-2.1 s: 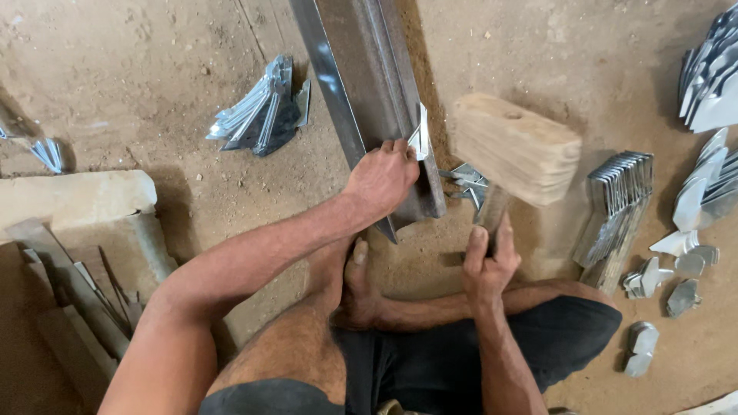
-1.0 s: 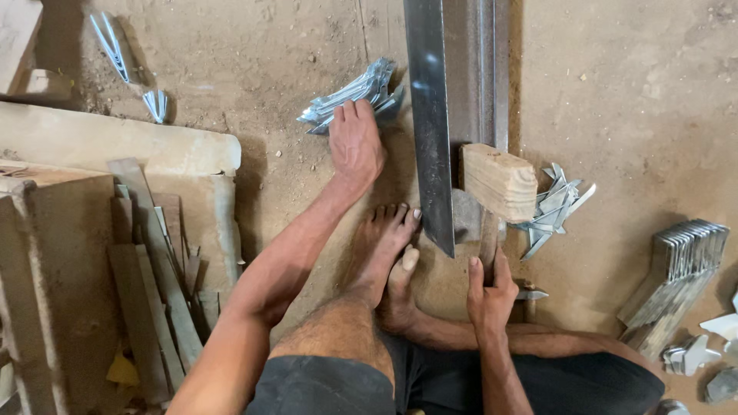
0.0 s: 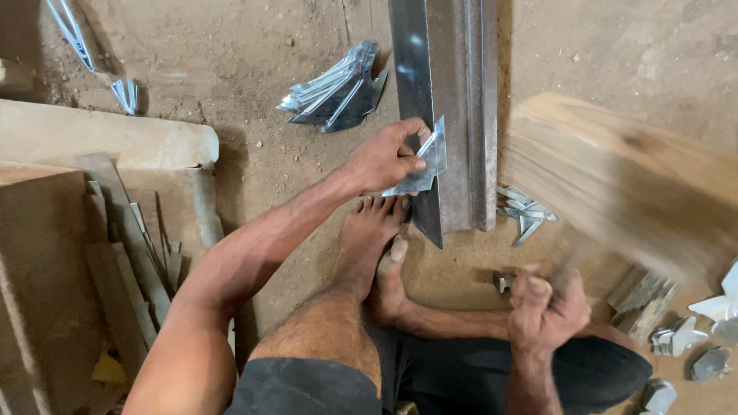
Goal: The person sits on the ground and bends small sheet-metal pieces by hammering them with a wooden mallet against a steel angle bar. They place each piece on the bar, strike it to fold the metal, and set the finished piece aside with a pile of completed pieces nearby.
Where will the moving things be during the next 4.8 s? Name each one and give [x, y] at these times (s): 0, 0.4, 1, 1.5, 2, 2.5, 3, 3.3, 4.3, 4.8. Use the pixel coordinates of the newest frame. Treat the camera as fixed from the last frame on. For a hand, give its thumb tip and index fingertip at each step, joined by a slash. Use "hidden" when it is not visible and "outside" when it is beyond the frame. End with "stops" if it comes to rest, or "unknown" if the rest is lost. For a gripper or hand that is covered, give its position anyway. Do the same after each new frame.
wooden mallet: [623, 190] [563, 157] [538, 146] [664, 189] [660, 210] [492, 142] [595, 177] [605, 153] [521, 174] [526, 181]
small sheet-metal piece: [424, 161] [425, 160] [425, 158] [426, 155] [425, 153] [421, 155] [436, 151] [468, 130] [467, 131] [432, 236]
left hand: [422, 164]/[427, 147] [421, 165]/[426, 147] [419, 162]/[425, 138] [420, 162]/[420, 148] [421, 160]/[416, 147] [422, 153]/[408, 148] [443, 187]/[428, 172] [464, 109]/[466, 91] [460, 106]/[470, 107] [437, 236]/[437, 224]
right hand: [535, 277]/[522, 275] [514, 244]/[515, 252] [507, 243]/[499, 255] [530, 302]/[515, 278] [532, 259]/[513, 265] [510, 232]/[489, 249] [520, 250]/[508, 259] [547, 257]/[567, 239] [508, 258]/[535, 237] [463, 247]/[461, 237]

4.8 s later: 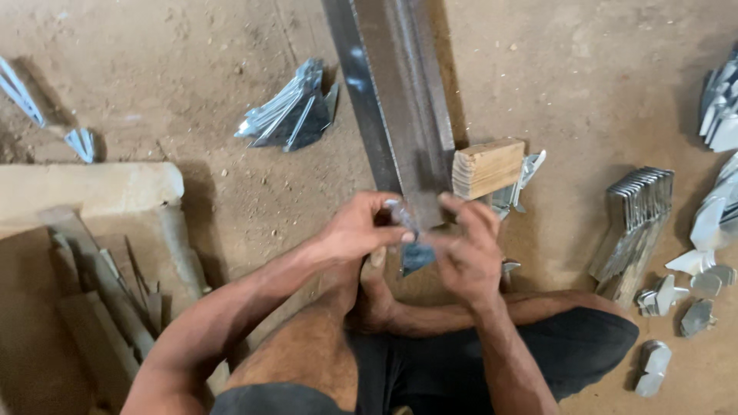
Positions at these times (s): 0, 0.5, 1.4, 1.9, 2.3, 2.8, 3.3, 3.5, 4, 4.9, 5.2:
wooden mallet: [488, 169] [499, 162] [487, 152] [460, 128] [495, 123] [547, 124] [590, 152] [638, 134] [507, 106] [574, 139] [551, 148]
small sheet-metal piece: [409, 236] [385, 138] [387, 137] [383, 136] [386, 137] [389, 136] [394, 136] [393, 137] [387, 132] [439, 138] [439, 136]
left hand: [414, 236]/[413, 224] [370, 136]/[365, 138] [373, 133]/[364, 133] [374, 133]/[365, 131] [375, 132]/[369, 131] [375, 130]/[369, 126] [391, 138]/[369, 118] [389, 138]/[365, 119] [391, 136]/[366, 105] [416, 173]/[420, 161] [415, 174]/[419, 162]
right hand: [441, 242]/[436, 233] [495, 239]/[501, 248] [480, 232]/[490, 244] [491, 225]/[483, 239] [497, 226]/[483, 230] [509, 218]/[485, 231] [516, 229]/[489, 231] [539, 225]/[495, 227] [486, 202]/[470, 218] [507, 227]/[529, 206] [498, 225]/[521, 204]

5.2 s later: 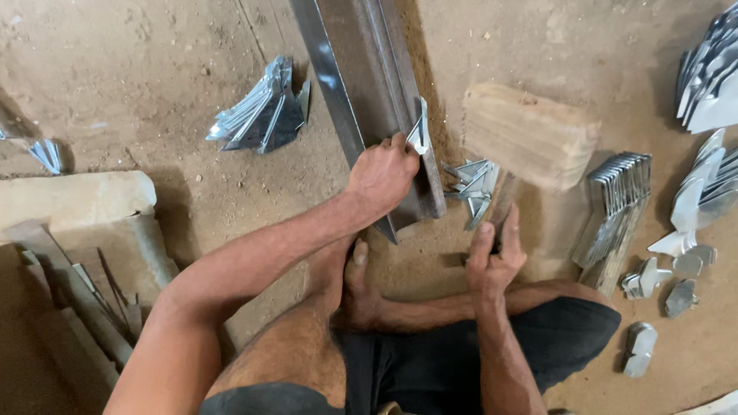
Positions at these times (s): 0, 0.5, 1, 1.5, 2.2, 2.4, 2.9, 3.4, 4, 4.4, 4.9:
wooden mallet: [530, 137] [490, 121] [567, 162] [444, 157] [486, 142] [480, 135] [441, 131] [641, 238] [539, 188] [570, 185] [585, 120]
small sheet-metal piece: [420, 130] [418, 129] [469, 149] hidden hidden hidden hidden hidden hidden hidden hidden
left hand: [398, 170]/[401, 157] [393, 172]/[398, 162] [429, 178]/[449, 170] [297, 130]/[289, 113] [371, 169]/[367, 143] [375, 169]/[372, 146] [373, 166]/[372, 143] [373, 166]/[371, 148] [374, 162]/[370, 151] [375, 163]/[365, 155] [372, 161]/[362, 152]
right hand: [482, 218]/[504, 195] [483, 215]/[500, 190] [510, 245]/[518, 225] [440, 241]/[455, 220] [468, 239]/[473, 251] [467, 232]/[471, 243] [461, 219]/[472, 220] [569, 298]/[528, 275] [487, 243]/[473, 248] [498, 242]/[483, 251] [527, 216]/[486, 226]

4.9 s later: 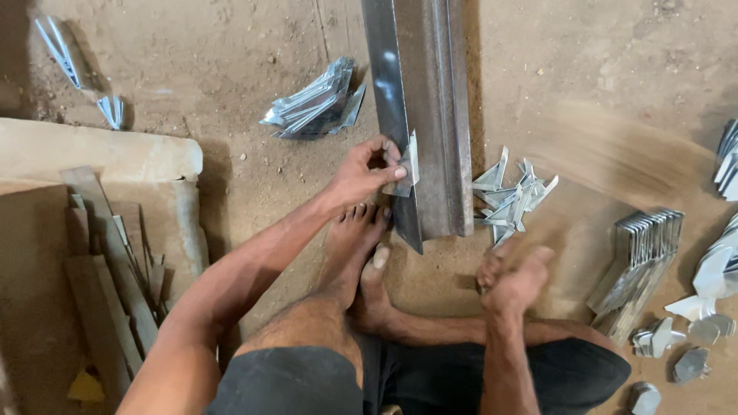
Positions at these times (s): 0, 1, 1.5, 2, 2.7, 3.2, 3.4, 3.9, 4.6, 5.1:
wooden mallet: [623, 167] [556, 163] [566, 172] [523, 169] [497, 183] [512, 185] [563, 192] [500, 182] [638, 178] [658, 215]
small sheet-metal piece: [406, 167] [456, 141] [444, 139] [439, 138] [426, 230] [403, 149] stops
left hand: [405, 170]/[397, 160] [443, 120]/[444, 105] [434, 126]/[430, 109] [432, 123]/[435, 115] [417, 239]/[416, 221] [391, 146]/[400, 146] [390, 142]/[400, 145] [394, 143]/[395, 148] [395, 143]/[400, 145] [396, 141]/[403, 141]
right hand: [548, 251]/[505, 253] [518, 261]/[539, 242] [505, 258]/[529, 236] [487, 254]/[514, 231] [443, 253]/[430, 253] [506, 258]/[518, 270] [497, 269]/[496, 278] [481, 258]/[491, 269] [537, 264]/[511, 275] [548, 256]/[500, 263]

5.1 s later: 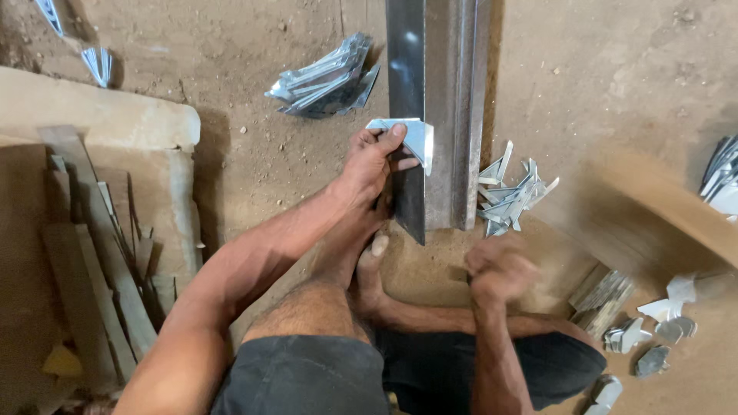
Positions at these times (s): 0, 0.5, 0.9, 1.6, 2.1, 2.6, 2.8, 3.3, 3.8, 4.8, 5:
wooden mallet: [652, 225] [682, 315] [544, 174] [528, 154] [555, 166] [516, 156] [491, 159] [539, 142] [493, 136] [440, 123] [445, 126]
small sheet-metal piece: [413, 138] [416, 141] [409, 140] [468, 129] [450, 141] [453, 142] [450, 144] [463, 134] hidden hidden hidden
left hand: [401, 127]/[408, 128] [415, 135]/[398, 112] [412, 138]/[395, 117] [442, 154]/[462, 138] [415, 172]/[427, 157] [419, 174]/[428, 159] [420, 169]/[428, 157] [421, 161]/[443, 144] unknown
right hand: [542, 255]/[493, 259] [579, 293]/[518, 275] [498, 240]/[469, 259] [496, 237]/[488, 238] [497, 238]/[520, 222] [487, 242]/[513, 223] [483, 238]/[507, 220] [490, 221]/[509, 207] [469, 226]/[502, 214] [420, 209]/[442, 185] [424, 209]/[451, 182]

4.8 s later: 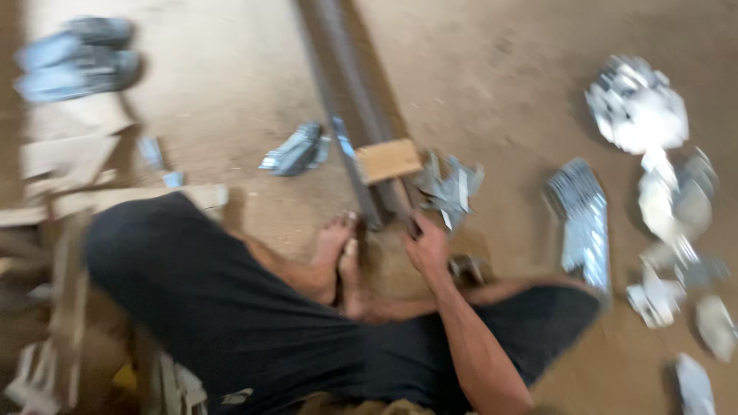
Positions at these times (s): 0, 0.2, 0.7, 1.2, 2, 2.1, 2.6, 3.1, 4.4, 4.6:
wooden mallet: [387, 161] [391, 162] [397, 165] [401, 154] [420, 173] [422, 173] [432, 188] [433, 192] [453, 199] [422, 185]
left hand: [259, 207]/[259, 181] [155, 230]/[136, 196] [48, 253]/[4, 206] [94, 283]/[66, 251] [212, 262]/[208, 248] [215, 217]/[215, 211] [310, 179]/[307, 160] [323, 183]/[320, 163] [363, 198]/[365, 186] [365, 200]/[366, 189]
right hand: [399, 230]/[411, 208] [401, 228]/[416, 203] [408, 228]/[420, 208] [411, 209]/[432, 188] [412, 211]/[431, 213] [412, 213]/[431, 214] [419, 227]/[439, 226] [418, 229]/[437, 228] [440, 294]/[448, 298] [441, 269]/[450, 272]

